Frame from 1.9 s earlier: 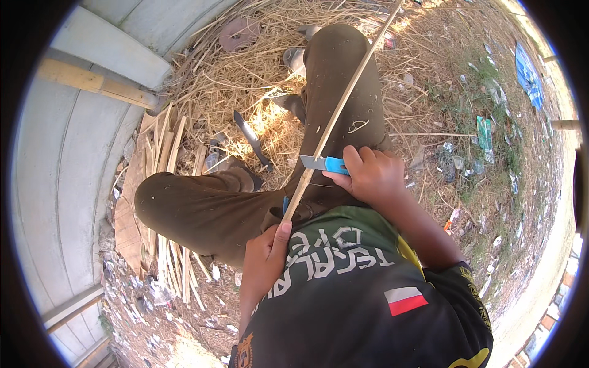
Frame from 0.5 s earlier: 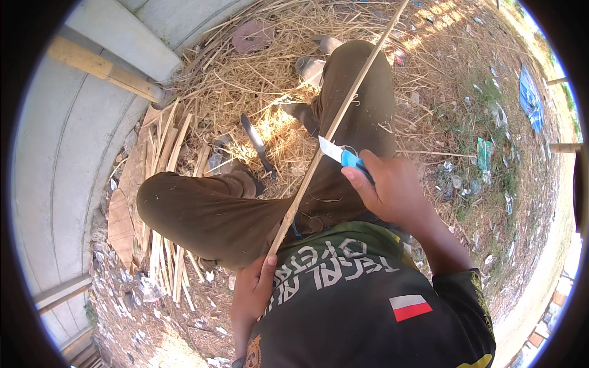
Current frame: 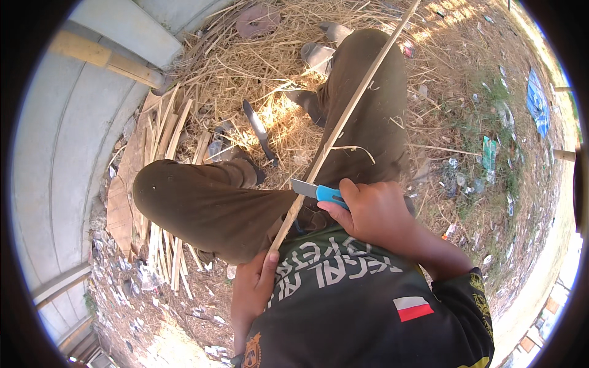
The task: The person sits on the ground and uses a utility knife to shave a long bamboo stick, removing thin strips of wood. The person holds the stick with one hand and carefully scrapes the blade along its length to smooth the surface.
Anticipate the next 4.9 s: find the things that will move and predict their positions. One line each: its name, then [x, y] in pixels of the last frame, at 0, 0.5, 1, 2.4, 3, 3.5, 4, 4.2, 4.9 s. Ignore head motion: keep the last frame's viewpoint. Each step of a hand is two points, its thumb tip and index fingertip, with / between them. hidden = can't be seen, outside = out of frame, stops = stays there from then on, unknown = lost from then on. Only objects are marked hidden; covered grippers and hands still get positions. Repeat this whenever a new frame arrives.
long bamboo stick: [340, 126] [336, 130] [340, 130] [335, 128] [339, 112] [204, 107] [239, 98] [240, 101] [224, 94]
blue utility knife: [329, 195] [337, 179] [386, 106] [376, 108] [413, 56] [349, 24] [277, 1] outside outside
left hand: [273, 251]/[273, 268] [276, 252]/[275, 271] [272, 259]/[272, 278] [264, 272]/[266, 280] [262, 270]/[266, 277] [226, 251]/[233, 263] [243, 259]/[243, 265] [242, 259]/[241, 264] [238, 258]/[238, 262]
right hand: [325, 210]/[354, 203] [332, 194]/[364, 185] [376, 117]/[403, 131] [373, 109]/[401, 116] [417, 42]/[419, 75] [327, 5]/[341, 37] outside outside outside

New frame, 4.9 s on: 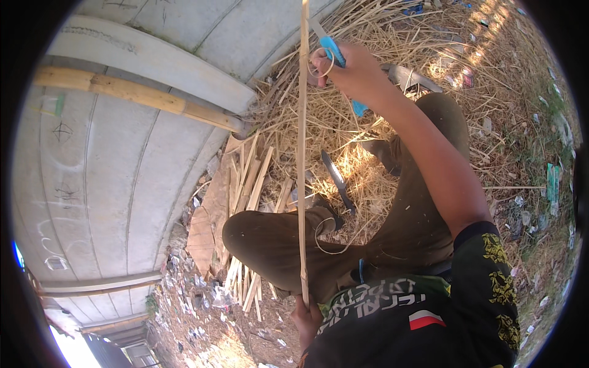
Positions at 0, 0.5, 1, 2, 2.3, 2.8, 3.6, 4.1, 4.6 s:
long bamboo stick: [302, 152] [242, 151] [300, 152] [311, 152] [309, 152] [307, 151] [304, 152] [304, 153] [318, 154]
blue utility knife: [339, 63] [332, 64] [344, 64] [358, 51] [364, 47] [360, 60] [358, 58] [356, 58] [365, 63]
right hand: [315, 60]/[316, 65] [321, 66]/[321, 62] [313, 36]/[301, 60] [316, 54]/[324, 63] [327, 50]/[325, 53] [319, 49]/[325, 59] [314, 52]/[325, 65] [316, 51]/[320, 59] [341, 39]/[340, 48]

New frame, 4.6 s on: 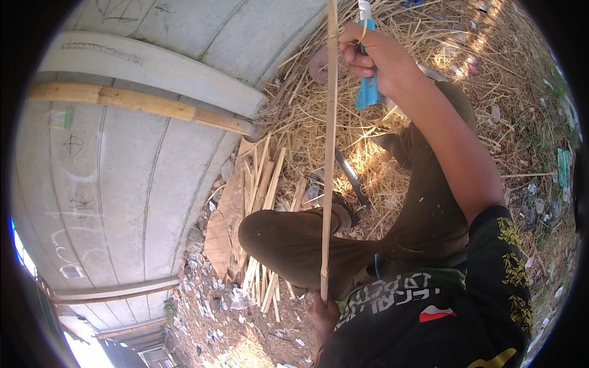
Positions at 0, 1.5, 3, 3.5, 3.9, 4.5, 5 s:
long bamboo stick: [329, 152] [295, 127] [360, 130] [331, 134] [337, 132] [344, 134] [351, 136]
blue utility knife: [367, 57] [318, 131] [390, 33] [361, 50] [379, 47] [392, 26] [393, 26]
left hand: [327, 293]/[326, 295] [332, 262]/[336, 281] [345, 292]/[346, 305] [339, 295]/[344, 301] [341, 294]/[341, 299] stops
right hand: [341, 35]/[341, 45] [312, 134]/[315, 127] [378, 34]/[383, 36] [353, 52]/[358, 54] [360, 20]/[353, 31] [355, 4]/[366, 20] [369, 9]/[376, 28]

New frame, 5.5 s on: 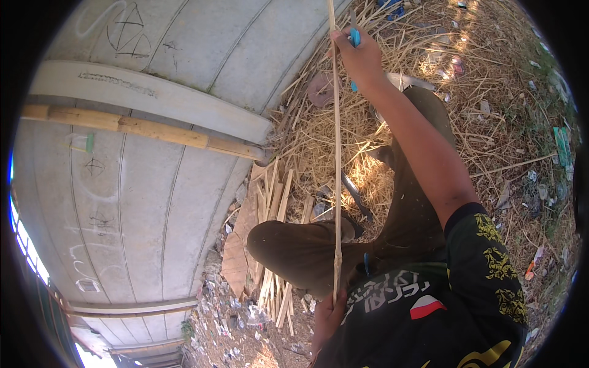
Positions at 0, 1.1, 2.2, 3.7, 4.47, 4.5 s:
long bamboo stick: [338, 152] [291, 158] [334, 159] [349, 135] [340, 152] [343, 151]
blue utility knife: [355, 49] [309, 137] [353, 79] [323, 86] [348, 69] [352, 66]
left hand: [342, 291]/[346, 301] [332, 275]/[333, 287] [347, 281]/[345, 288] [360, 291]/[365, 295] [355, 279]/[359, 288] [355, 279]/[359, 288]
right hand: [333, 35]/[337, 44] [315, 142]/[316, 141] [347, 83]/[348, 81] [298, 88]/[313, 82] [330, 51]/[335, 55] [336, 48]/[340, 52]

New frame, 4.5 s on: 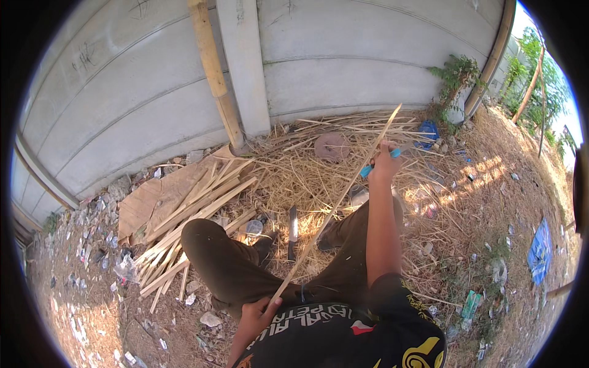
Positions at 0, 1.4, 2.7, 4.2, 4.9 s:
long bamboo stick: [337, 205] [266, 197] [277, 206] [287, 197] [304, 204]
blue utility knife: [384, 160] [277, 233] [295, 205] [299, 219] [338, 179]
left hand: [279, 301]/[273, 310] [265, 282]/[269, 293] [270, 282]/[268, 289] [274, 282]/[270, 291] [279, 287]/[272, 296]
right hand: [388, 142]/[386, 146] [270, 238]/[271, 232] [291, 204]/[294, 204] [290, 221]/[292, 215] [328, 179]/[333, 181]

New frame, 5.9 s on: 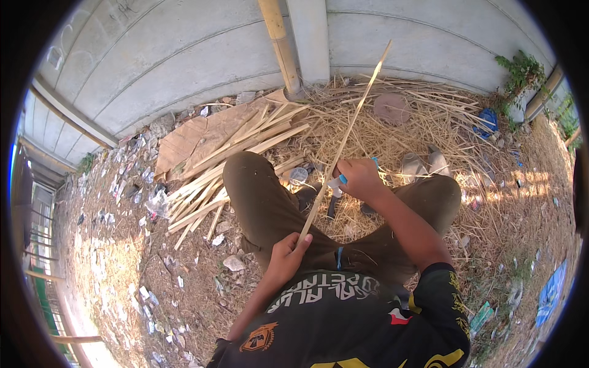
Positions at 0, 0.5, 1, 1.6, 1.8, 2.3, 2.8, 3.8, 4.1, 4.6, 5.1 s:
long bamboo stick: [343, 143] [347, 145] [355, 161] [345, 189] [342, 183] [346, 174] [348, 177] [316, 127] [311, 125] stops
blue utility knife: [350, 176] [359, 162] [388, 141] [399, 140] [387, 139] [410, 136] [407, 136] [326, 177] [324, 180] [322, 169] [325, 165]
left hand: [308, 237]/[305, 249] [311, 237]/[305, 248] [316, 241]/[305, 251] [280, 281]/[269, 289] [279, 279]/[271, 288] [280, 274]/[272, 283] [281, 274]/[270, 284] [286, 222]/[285, 235] stops
right hand: [338, 178]/[341, 172] [353, 162]/[355, 158] [381, 140]/[383, 142] [395, 141]/[397, 142] [380, 142]/[384, 143] [398, 113]/[396, 123] [399, 118]/[400, 122] [316, 178]/[319, 172] [316, 182]/[315, 176] [319, 168]/[319, 153] [322, 164]/[322, 149]

